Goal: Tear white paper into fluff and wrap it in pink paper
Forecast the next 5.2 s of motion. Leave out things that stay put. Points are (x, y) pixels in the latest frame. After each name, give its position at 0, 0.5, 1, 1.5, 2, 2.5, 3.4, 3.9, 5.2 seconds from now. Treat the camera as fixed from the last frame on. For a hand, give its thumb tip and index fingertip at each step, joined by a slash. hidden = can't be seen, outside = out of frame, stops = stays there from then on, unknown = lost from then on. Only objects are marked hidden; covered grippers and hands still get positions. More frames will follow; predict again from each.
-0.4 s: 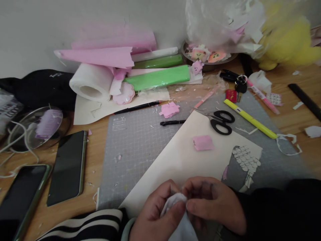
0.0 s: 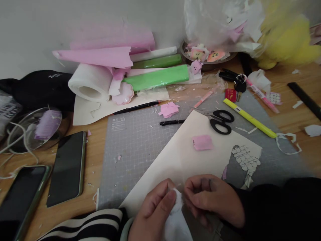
white tissue paper piece: (177, 220) (183, 223) (184, 224) (183, 224) (181, 221) (181, 219) (183, 219) (184, 222) (184, 225)
left hand: (180, 192)/(177, 207) (185, 198)/(184, 212) (187, 199)/(187, 214) (186, 198)/(186, 210) (183, 195)/(182, 209) (178, 191)/(177, 205) (188, 209)/(185, 218) (185, 203)/(183, 208) (181, 202)/(183, 210)
right hand: (191, 202)/(195, 204) (197, 213)/(195, 212) (194, 210)/(194, 212) (196, 215)/(189, 214) (191, 214)/(187, 209) (199, 221)/(195, 222) (196, 218)/(188, 213) (191, 218)/(182, 213) (201, 228)/(184, 225)

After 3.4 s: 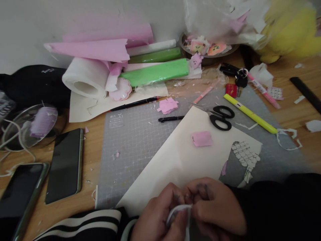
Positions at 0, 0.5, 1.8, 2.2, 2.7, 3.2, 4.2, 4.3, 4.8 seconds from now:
white tissue paper piece: (182, 216) (183, 219) (183, 221) stops
left hand: (186, 206)/(184, 214) (184, 199)/(182, 205) stops
right hand: (195, 214)/(187, 209) (190, 214)/(181, 209) (200, 224)/(183, 221) (189, 218)/(179, 210) (194, 222)/(184, 219) (190, 215)/(182, 208) (196, 217)/(179, 212) (199, 220)/(178, 216) (193, 218)/(181, 212)

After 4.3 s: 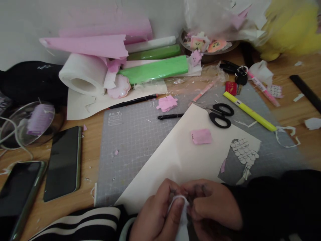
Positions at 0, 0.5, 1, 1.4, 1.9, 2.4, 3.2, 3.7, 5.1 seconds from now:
right hand: (198, 216)/(177, 213) (192, 215)/(180, 209) (193, 223)/(186, 220) (192, 212)/(174, 205) (190, 228)/(181, 220) (194, 220)/(179, 213) (191, 219)/(181, 214) (194, 197)/(188, 196) (189, 211)/(185, 211)

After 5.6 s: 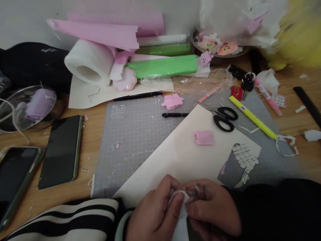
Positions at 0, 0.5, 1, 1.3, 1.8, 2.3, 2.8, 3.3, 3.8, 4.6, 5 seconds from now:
white tissue paper piece: (182, 217) (180, 217) (182, 217) (180, 217) (181, 217) (181, 218) (178, 209) (179, 215) (177, 217) (176, 220) (175, 220)
white paper fluff tuft: (198, 191) (192, 180) (197, 188) (191, 180) (197, 188) (192, 180) (202, 171) (195, 195) (196, 199) (192, 203) (190, 207)
left hand: (181, 195)/(182, 201) (179, 192)/(181, 198) (181, 194)/(182, 199) (178, 191)/(180, 197) (181, 193)/(182, 198) (182, 196)/(182, 201) (179, 206)/(181, 208) (180, 215)/(181, 221) (179, 219)/(181, 222) (179, 221)/(183, 222) (178, 220)/(185, 221)
right hand: (190, 213)/(190, 226) (186, 196)/(190, 210) (191, 205)/(191, 212) (188, 196)/(196, 211) (192, 209)/(200, 223) (187, 203)/(185, 194) (197, 187)/(199, 188) (191, 206)/(192, 203) (189, 203)/(193, 207) (184, 210)/(188, 211) (184, 221)/(187, 217)

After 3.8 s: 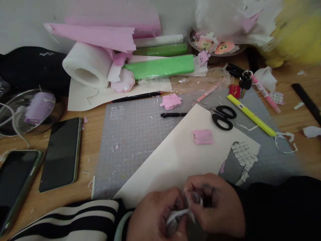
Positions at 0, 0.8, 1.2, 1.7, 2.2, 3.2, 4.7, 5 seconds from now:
white tissue paper piece: (177, 216) (176, 219) (176, 219) (176, 219) (177, 215) (178, 210) (177, 215) (177, 213)
white paper fluff tuft: (196, 198) (192, 202) (190, 206) (193, 205) (194, 195) (198, 172) (192, 210) (200, 168)
left hand: (179, 218)/(181, 221) (180, 220)/(183, 221) (179, 220)/(185, 220) (180, 223)/(185, 224) (179, 216)/(184, 218) (178, 210)/(184, 218) (182, 218)/(187, 223) (179, 214)/(181, 223)
right hand: (189, 202)/(192, 206) (185, 209)/(188, 210) (184, 220)/(188, 216) (187, 210)/(190, 210) (189, 205)/(194, 209) (193, 186)/(195, 185) (192, 211)/(194, 206) (192, 182)/(197, 189)

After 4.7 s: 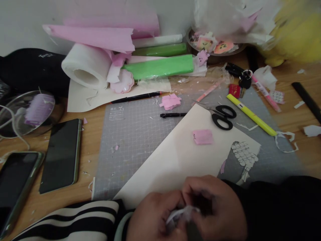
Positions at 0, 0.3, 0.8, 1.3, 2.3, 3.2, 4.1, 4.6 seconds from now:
white paper fluff tuft: (192, 211) (200, 168) (194, 208) (202, 178) (199, 197) (194, 199) (192, 201) (192, 198)
left hand: (182, 219)/(188, 223) (179, 215)/(182, 223) (179, 218)/(187, 221) (178, 212)/(181, 221) (181, 199)/(181, 218) (179, 194)/(178, 214) (176, 191)/(177, 212) (180, 196)/(180, 214)
right hand: (193, 211)/(195, 206) (192, 183)/(197, 189) (196, 207)/(196, 201) (196, 202)/(198, 204) (197, 203)/(199, 208) (195, 207)/(196, 208) (193, 210)/(196, 211) (189, 211)/(188, 207)

